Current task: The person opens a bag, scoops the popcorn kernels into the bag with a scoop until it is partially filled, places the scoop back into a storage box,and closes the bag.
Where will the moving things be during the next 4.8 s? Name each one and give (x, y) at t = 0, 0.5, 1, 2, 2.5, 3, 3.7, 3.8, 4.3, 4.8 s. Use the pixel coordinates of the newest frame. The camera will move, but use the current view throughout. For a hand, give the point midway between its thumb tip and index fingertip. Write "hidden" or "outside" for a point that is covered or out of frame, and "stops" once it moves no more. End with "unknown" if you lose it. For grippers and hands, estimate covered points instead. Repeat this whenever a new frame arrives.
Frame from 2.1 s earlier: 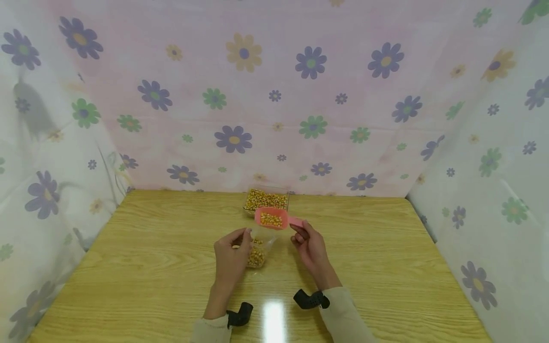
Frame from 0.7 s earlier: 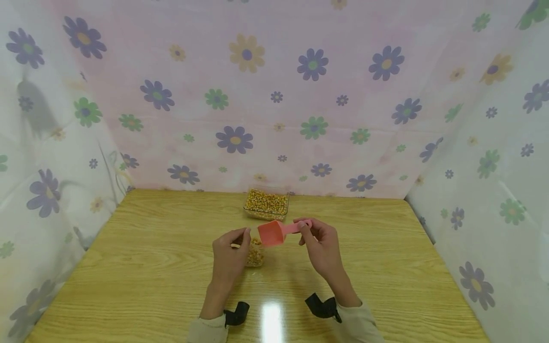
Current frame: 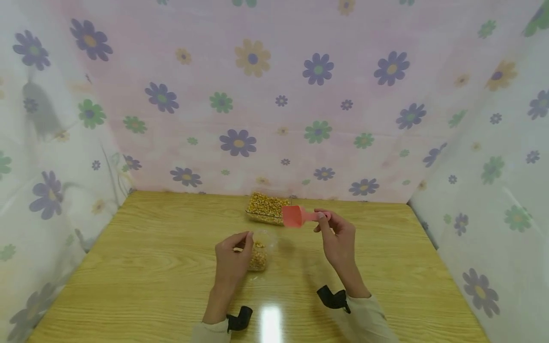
pink plastic scoop: (298, 216) (293, 203) (285, 207) (280, 209) (282, 204) (282, 207) (283, 219) (284, 222) (288, 235) (284, 236)
right hand: (310, 215) (290, 204) (284, 206) (294, 211) (299, 212) (300, 215) (304, 226) (306, 229) (310, 237) (304, 232)

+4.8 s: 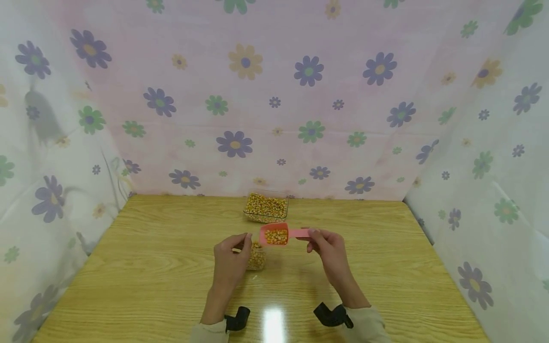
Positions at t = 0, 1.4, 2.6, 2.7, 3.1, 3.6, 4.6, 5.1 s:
pink plastic scoop: (280, 233) (285, 204) (273, 205) (273, 205) (275, 208) (275, 214) (274, 236) (268, 236)
right hand: (299, 230) (292, 205) (286, 208) (287, 209) (290, 211) (294, 219) (293, 230) (281, 229)

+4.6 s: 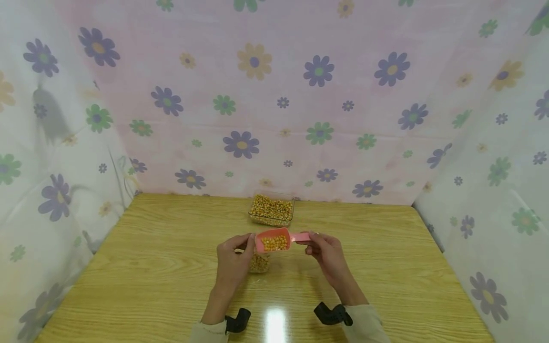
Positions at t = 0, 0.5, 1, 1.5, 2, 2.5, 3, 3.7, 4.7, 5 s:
pink plastic scoop: (280, 239) (274, 240) (272, 240) (290, 222) (292, 204) (283, 210) stops
left hand: (251, 236) (251, 237) (249, 236) (246, 231) (245, 229) (246, 230) (246, 230) (245, 232) (246, 248) (243, 247)
right hand: (299, 233) (287, 233) (275, 236) (300, 217) (305, 201) (295, 208) (294, 209) (289, 224) (267, 248) (269, 248)

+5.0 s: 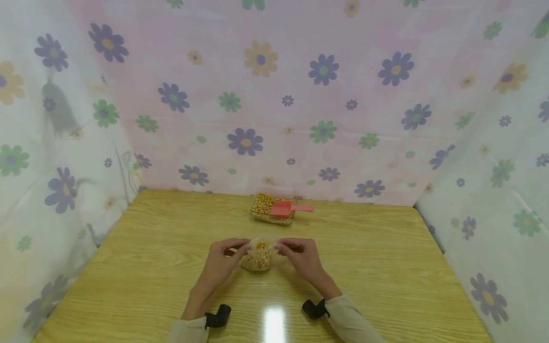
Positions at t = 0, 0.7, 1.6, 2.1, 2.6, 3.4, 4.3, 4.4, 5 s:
clear zip bag of kernels: (259, 254) (271, 236) (272, 235) (272, 236) stops
left hand: (245, 243) (252, 225) (255, 222) (257, 222) (261, 224) (262, 226) (265, 229) stops
right hand: (271, 245) (282, 224) (282, 222) (282, 222) (279, 224) (277, 225) (275, 228) stops

